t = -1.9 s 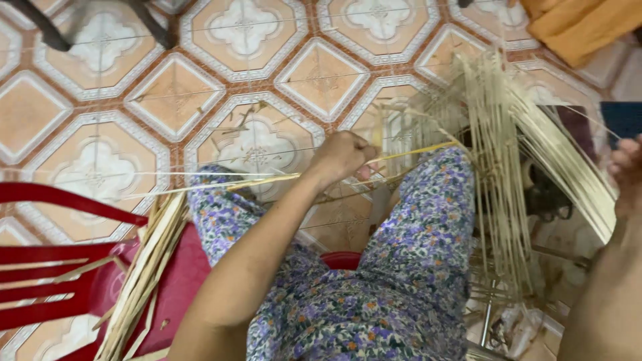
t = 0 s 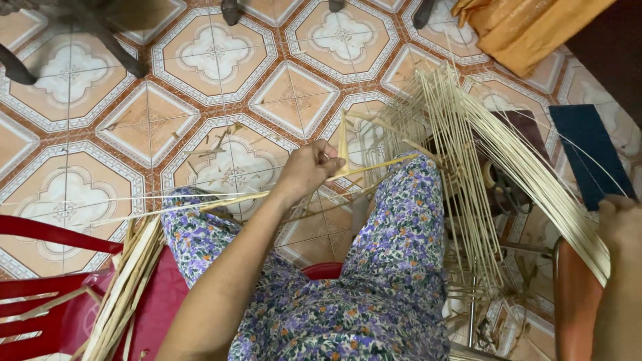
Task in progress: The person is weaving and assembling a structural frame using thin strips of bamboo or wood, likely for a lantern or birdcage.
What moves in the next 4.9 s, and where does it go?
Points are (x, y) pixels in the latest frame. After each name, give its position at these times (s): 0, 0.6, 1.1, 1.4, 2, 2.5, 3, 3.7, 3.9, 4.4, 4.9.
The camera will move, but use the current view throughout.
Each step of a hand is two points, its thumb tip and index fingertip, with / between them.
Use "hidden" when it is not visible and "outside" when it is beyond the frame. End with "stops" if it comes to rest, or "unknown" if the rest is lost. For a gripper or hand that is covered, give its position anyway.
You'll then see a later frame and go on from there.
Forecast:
woven bamboo frame with wrapped rim: (339, 174) (336, 176) (336, 175) (332, 175) (308, 187) (308, 187) (308, 187) (308, 187) (308, 187) (308, 187) (324, 181)
flat tan binding strip: (345, 116) (343, 117) (344, 128) (339, 133) (336, 161) (336, 161) (336, 161) (336, 161) (336, 161) (336, 161) (335, 155)
long thin bamboo strip: hidden hidden hidden hidden (358, 178) (337, 265) (321, 289) (311, 282) (325, 278) (380, 221) (394, 171)
left hand: (342, 162)/(333, 161) (343, 163)/(334, 165) (347, 164)/(339, 168) (341, 155)/(330, 139) (300, 132)/(318, 136) (299, 128)/(320, 132) (295, 128)/(317, 130) (278, 123)/(300, 137) (258, 121)/(281, 132) (244, 122)/(266, 131) (358, 163)/(337, 176)
right hand: (607, 209)/(602, 205) (585, 209)/(593, 211) unknown

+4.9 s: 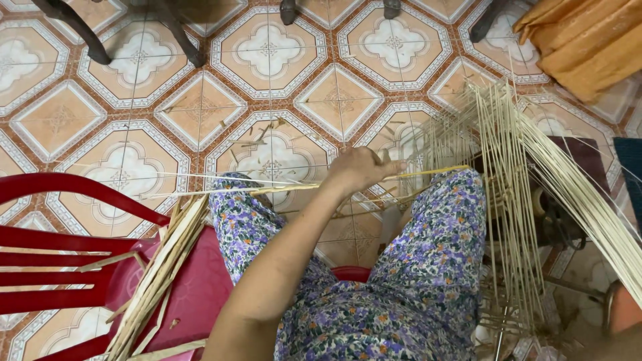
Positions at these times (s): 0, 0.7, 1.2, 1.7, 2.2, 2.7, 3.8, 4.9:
flat tan binding strip: (385, 155) (420, 159) (423, 185) (469, 54) (440, 53) (410, 131) (401, 190) (405, 189)
long thin bamboo strip: (441, 178) (395, 134) (383, 143) (422, 152) (464, 162) (467, 164) (464, 178) (466, 173)
left hand: (406, 167)/(381, 177) (410, 172)/(414, 159) (393, 171)/(394, 159) (467, 116)/(493, 92) (453, 77)/(475, 67) (379, 182)/(375, 171) (389, 173)/(388, 182) (401, 167)/(393, 174)
right hand: (638, 166)/outside (413, 151)/(410, 145) (400, 155)/(394, 149) (394, 136)/(403, 122) (391, 177)/(386, 174) (395, 164)/(393, 161) (404, 198)/(402, 193) (406, 195)/(403, 189)

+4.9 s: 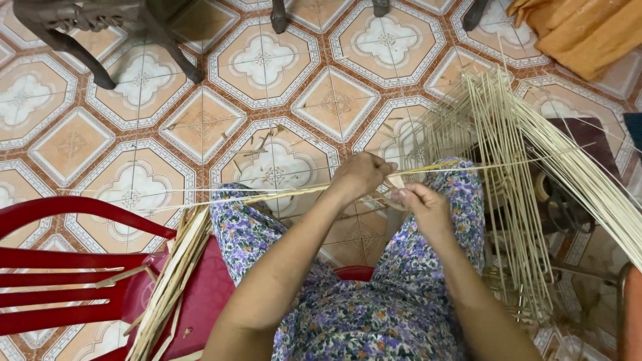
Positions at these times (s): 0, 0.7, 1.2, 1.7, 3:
flat tan binding strip: (401, 189) (427, 192) (443, 139) (450, 104) (441, 153)
long thin bamboo strip: (461, 167) (392, 171) hidden hidden hidden
left hand: (395, 166)/(389, 174) (387, 158)/(375, 139) (387, 168)/(392, 162) (396, 167)/(385, 172) (383, 180)/(397, 166)
right hand: (404, 194)/(401, 189) (437, 192)/(429, 202) (459, 140)/(431, 141) (470, 106)/(437, 110) (447, 152)/(436, 164)

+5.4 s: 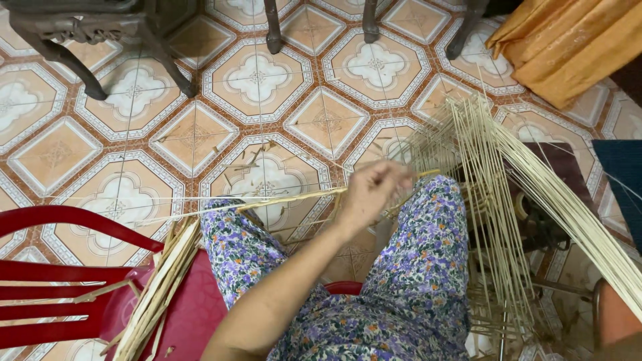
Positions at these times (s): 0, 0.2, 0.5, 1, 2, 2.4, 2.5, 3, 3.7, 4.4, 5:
flat tan binding strip: (386, 168) (383, 169) (383, 169) (383, 169) (383, 169) (383, 169) (383, 169) (383, 160) (399, 143) (466, 97) (422, 151)
long thin bamboo strip: hidden hidden (417, 211) (367, 313) (385, 272) (393, 263) (398, 256) (545, 49) (377, 135) (354, 157) (334, 178)
left hand: (402, 172)/(411, 175) (442, 199)/(451, 179) (316, 164)/(345, 160) (322, 187)/(334, 174) (295, 100)/(317, 106) (287, 103)/(308, 111) (283, 107)/(303, 115) (370, 159)/(362, 170) (406, 171)/(412, 160) (428, 147)/(433, 137) (388, 182)/(389, 178)

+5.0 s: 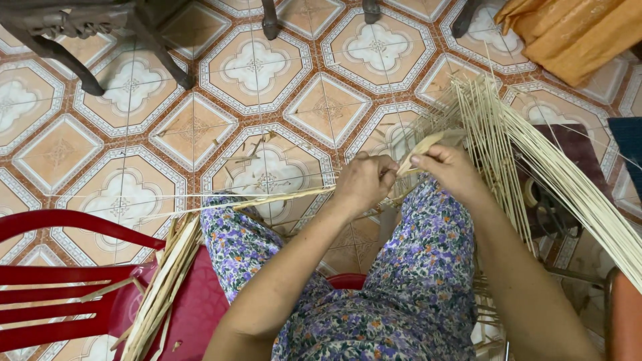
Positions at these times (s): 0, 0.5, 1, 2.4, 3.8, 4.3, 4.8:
flat tan binding strip: (426, 143) (425, 147) (415, 183) (425, 196) (445, 181) (436, 131) (423, 143)
long thin bamboo strip: (336, 172) (323, 176) (324, 179) (348, 176) (409, 119) (397, 138) (368, 119)
left hand: (392, 176)/(393, 172) (400, 178)/(398, 171) (395, 177)/(398, 175) (420, 170)/(429, 162) (377, 138)/(376, 132) (348, 135)/(338, 122) (334, 118)/(339, 114)
right hand: (415, 160)/(412, 162) (428, 143)/(433, 143) (424, 190)/(417, 190) (427, 205)/(423, 198) (449, 194)/(454, 188) (425, 131)/(426, 125) (430, 146)/(430, 147)

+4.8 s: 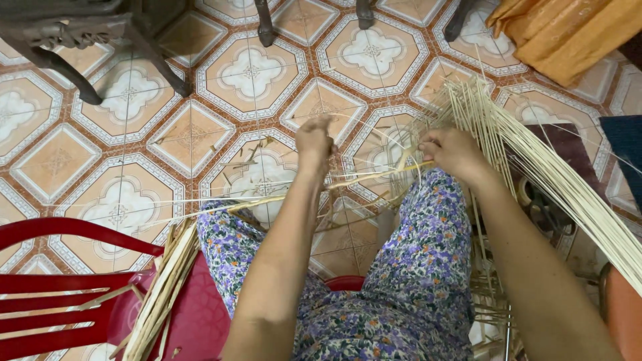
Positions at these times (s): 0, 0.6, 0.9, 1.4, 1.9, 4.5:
woven bamboo frame with wrapped rim: (359, 179) (359, 189) (360, 191) (361, 183) (358, 188) (353, 204)
flat tan binding strip: (415, 146) (418, 159) (420, 162) (409, 180) (438, 177) (388, 178)
long thin bamboo strip: (361, 122) (382, 130) hidden hidden hidden hidden
left hand: (327, 122)/(332, 117) (253, 124)/(216, 101) (407, 192)/(415, 175) (404, 176)/(405, 172) (398, 182)/(396, 175) (410, 184)/(412, 177)
right hand: (422, 149)/(423, 150) (429, 152)/(426, 150) (422, 156)/(422, 155) (405, 184)/(410, 172) (445, 171)/(436, 182) outside

